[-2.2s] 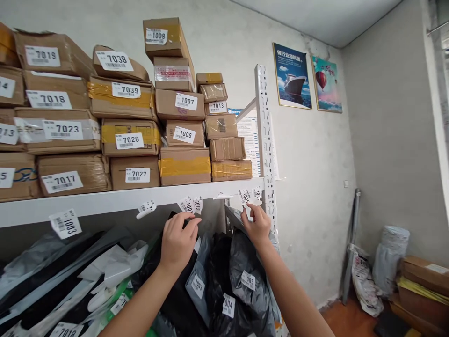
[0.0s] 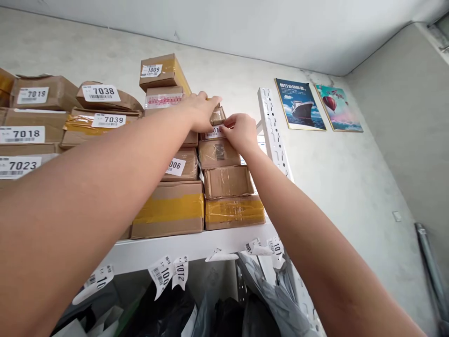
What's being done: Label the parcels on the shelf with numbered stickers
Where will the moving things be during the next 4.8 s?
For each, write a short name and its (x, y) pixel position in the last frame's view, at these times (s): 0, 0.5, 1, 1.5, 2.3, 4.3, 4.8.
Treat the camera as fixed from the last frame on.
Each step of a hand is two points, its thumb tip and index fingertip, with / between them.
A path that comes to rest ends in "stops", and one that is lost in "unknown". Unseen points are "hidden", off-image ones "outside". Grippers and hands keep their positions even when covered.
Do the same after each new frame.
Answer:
white number sticker 1013: (215, 132) (215, 132) (214, 131) (214, 131) (241, 120) (38, 303) (38, 303)
left hand: (218, 127)/(216, 104) (209, 126)/(220, 104) (209, 125)/(219, 104) (206, 125)/(222, 105) (210, 125)/(216, 99) outside (163, 130)/(164, 124)
right hand: (223, 127)/(223, 127) (224, 125)/(220, 124) (220, 128)/(221, 129) (220, 129)/(228, 132) (254, 118)/(258, 127) unknown

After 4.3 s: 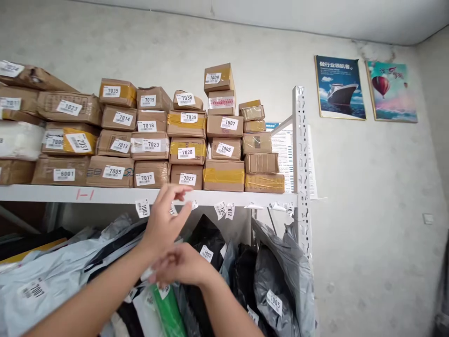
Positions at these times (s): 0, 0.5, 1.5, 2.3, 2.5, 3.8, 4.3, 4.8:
white number sticker 1007: (229, 124) (229, 124) (231, 123) (229, 124) (228, 126) (222, 123) (211, 116) (208, 222)
left hand: (188, 201)/(191, 192) (224, 126)/(225, 121) (231, 129)/(237, 122) (232, 123)/(235, 122) (231, 124)/(232, 123) (227, 119)/(221, 115) (221, 120)/(213, 117) (207, 220)/(218, 220)
right hand: (144, 285)/(155, 273) (238, 138)/(241, 117) (240, 138)/(243, 114) (237, 137)/(242, 115) (237, 139)/(242, 116) (238, 139)/(242, 116) (238, 140)/(242, 117) (219, 218)/(222, 199)

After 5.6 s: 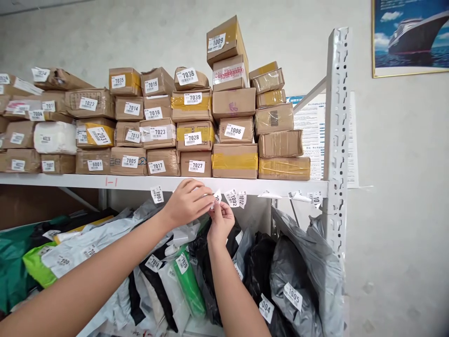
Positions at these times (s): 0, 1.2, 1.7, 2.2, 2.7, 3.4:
white number sticker 1006: (234, 131) (234, 131) (236, 132) (237, 133) (238, 134) (213, 206)
left hand: (209, 201)/(213, 200) (227, 131)/(226, 128) (229, 128)/(228, 129) (229, 129)/(231, 121) (230, 132)/(230, 134) (208, 203)/(213, 200)
right hand: (217, 200)/(218, 203) (246, 138)/(245, 121) (240, 140)/(240, 122) (242, 141)/(241, 122) (253, 130)/(242, 121) (227, 167)/(226, 158)

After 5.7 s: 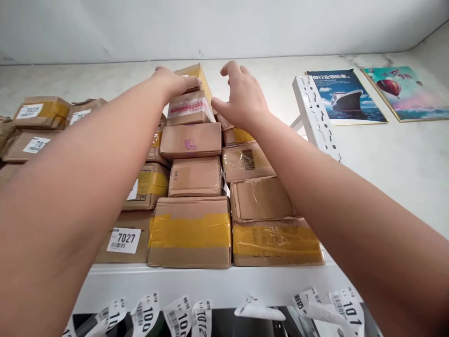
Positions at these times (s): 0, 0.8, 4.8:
small cardboard box with yellow tape: (191, 79) hidden (180, 87)

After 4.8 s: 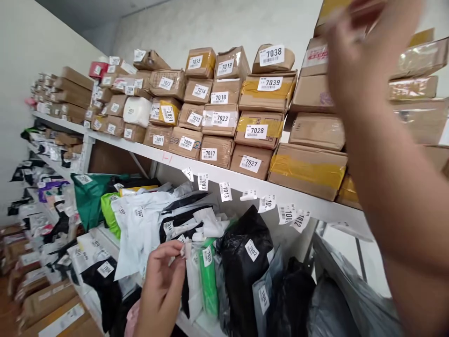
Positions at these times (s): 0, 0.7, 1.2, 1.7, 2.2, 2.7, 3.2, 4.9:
white number sticker 1009: (184, 249) (192, 314) (205, 285) (219, 276) (187, 237) (171, 163) (175, 170) (177, 165)
small cardboard box with yellow tape: (347, 16) (352, 3) outside stops
white number sticker 1003: (203, 182) (203, 182) (203, 182) (203, 182) (203, 182) (203, 182) (203, 182) (260, 212)
left hand: (184, 260)/(175, 254) (186, 310)/(182, 295) (201, 284)/(207, 270) (213, 277)/(211, 260) (184, 231)/(183, 231) (177, 163)/(172, 161) (182, 168)/(170, 167) (238, 204)/(239, 187)
right hand: (348, 17)/(307, 42) (195, 322)/(204, 292) (206, 287)/(210, 283) (219, 278)/(224, 277) (184, 241)/(194, 236) (177, 165)/(180, 170) (200, 199)/(211, 198) (243, 215)/(248, 219)

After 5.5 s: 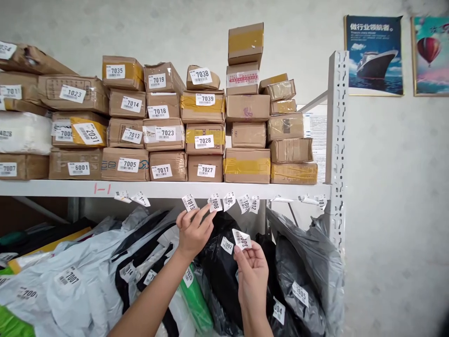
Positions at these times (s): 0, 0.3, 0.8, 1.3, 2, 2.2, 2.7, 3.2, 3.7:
white number sticker 1003: (242, 240) (241, 236) (251, 205) (253, 167) stops
left hand: (209, 218)/(217, 212) (210, 219)/(215, 213) (244, 206)/(243, 205) (240, 184)/(255, 174) (271, 213)/(279, 197) (277, 213)/(285, 203) (281, 221)/(286, 217) (284, 234)/(290, 229) (221, 233)/(223, 224)
right hand: (238, 246)/(245, 242) (237, 245)/(244, 240) (257, 209)/(260, 212) (253, 168)/(255, 165) (284, 221)/(288, 203) (287, 224)/(287, 208) (313, 214)/(315, 203) (320, 219)/(323, 209) (329, 224)/(337, 220)

